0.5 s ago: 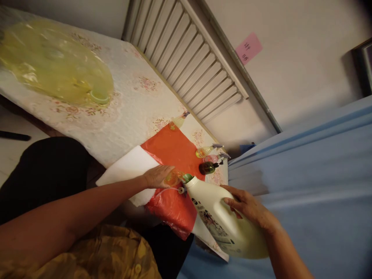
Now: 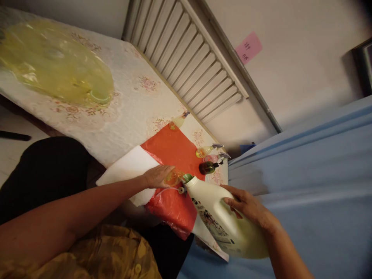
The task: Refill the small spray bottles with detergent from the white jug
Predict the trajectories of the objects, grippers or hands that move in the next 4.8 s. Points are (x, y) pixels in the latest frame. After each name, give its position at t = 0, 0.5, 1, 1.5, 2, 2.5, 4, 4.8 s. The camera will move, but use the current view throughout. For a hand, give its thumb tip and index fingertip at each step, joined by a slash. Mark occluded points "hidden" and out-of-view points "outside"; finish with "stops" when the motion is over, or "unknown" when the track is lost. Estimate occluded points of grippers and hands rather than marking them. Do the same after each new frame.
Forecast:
white detergent jug: (224, 218) (224, 217) (224, 217) (219, 218) (221, 190) (206, 162) (203, 162) (203, 162)
grey and white spray head with tube: (183, 188) (183, 188) (183, 188) (183, 188) (183, 188) (183, 188) hidden (222, 178)
right hand: (222, 198)/(218, 187) (223, 198)/(218, 188) (223, 198)/(218, 188) (222, 207)/(215, 195) (235, 183)/(229, 179) (226, 166)/(217, 169) unknown

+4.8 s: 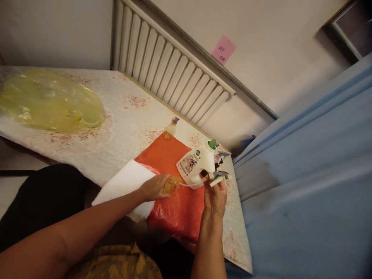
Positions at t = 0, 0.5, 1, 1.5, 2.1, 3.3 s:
grey and white spray head with tube: (220, 177) (198, 173) (181, 179) (184, 180) (182, 179) (181, 179)
right hand: (211, 178)/(215, 174) (193, 174)/(197, 169) (178, 181)/(180, 175) (182, 181)/(183, 175) (177, 181)/(179, 179) (179, 183)/(187, 168)

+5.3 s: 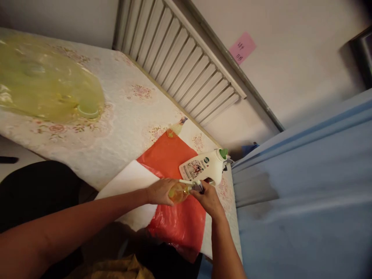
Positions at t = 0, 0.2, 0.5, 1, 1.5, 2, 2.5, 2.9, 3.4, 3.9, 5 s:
clear yellow spray bottle: (179, 192) (174, 187) (165, 178) (154, 166) (155, 162) (157, 159) (156, 160) (156, 159) (157, 161) (155, 161) (152, 160)
grey and white spray head with tube: (196, 187) (202, 183) (195, 169) (185, 158) (183, 152) (182, 152) (182, 152) (184, 152) (183, 153) (179, 156) (178, 164)
right hand: (192, 190)/(196, 192) (196, 186)/(199, 187) (187, 172)/(190, 172) (176, 161)/(180, 160) (173, 153)/(177, 158) unknown

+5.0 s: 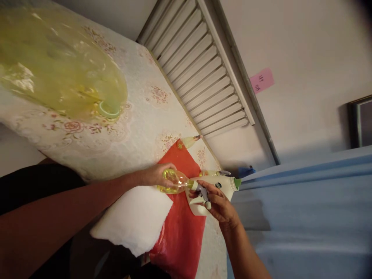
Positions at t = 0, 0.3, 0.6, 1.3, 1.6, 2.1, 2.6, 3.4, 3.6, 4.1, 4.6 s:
clear yellow spray bottle: (174, 181) (174, 180) (173, 182) (175, 181) (175, 180) (175, 176) (174, 175) stops
grey and white spray head with tube: (203, 194) (204, 192) (204, 192) (203, 181) (204, 179) (203, 171) (201, 169) (198, 172) stops
right hand: (208, 196)/(199, 182) (211, 206)/(201, 181) (199, 195)/(198, 183) (196, 184)/(196, 181) (196, 179)/(197, 184) (195, 172)/(198, 170) (195, 175)/(197, 169) (193, 167)/(192, 172) stops

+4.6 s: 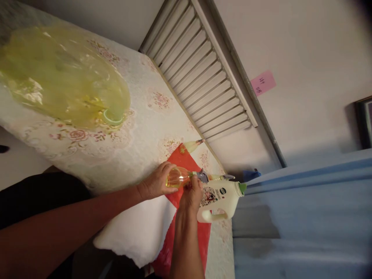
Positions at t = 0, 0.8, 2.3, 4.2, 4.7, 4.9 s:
clear yellow spray bottle: (177, 178) (177, 181) (228, 249) (219, 215) (225, 220) (223, 216)
grey and white spray head with tube: (202, 177) (205, 180) (259, 260) (234, 216) (247, 227) (245, 221)
left hand: (175, 188)/(178, 168) (177, 192)/(178, 171) (169, 196)/(168, 187) stops
right hand: (195, 173)/(193, 179) (199, 174)/(197, 176) (241, 247)/(236, 238) (219, 211)/(222, 211) (230, 218)/(233, 219) (227, 213)/(230, 214)

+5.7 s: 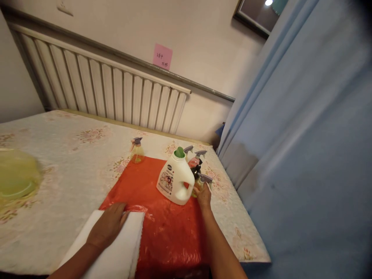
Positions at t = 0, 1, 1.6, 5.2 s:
clear yellow spray bottle: (197, 189) (180, 187) stops
grey and white spray head with tube: (205, 180) (197, 181) stops
yellow spray bottle with peach trigger: (137, 151) (137, 151) (134, 156) (120, 213)
left hand: (128, 212)/(128, 206) (118, 211)/(123, 205) (108, 203)/(116, 205) (98, 201)/(118, 206)
right hand: (194, 186)/(200, 180) (137, 167)/(140, 163) (132, 148)/(136, 151) unknown

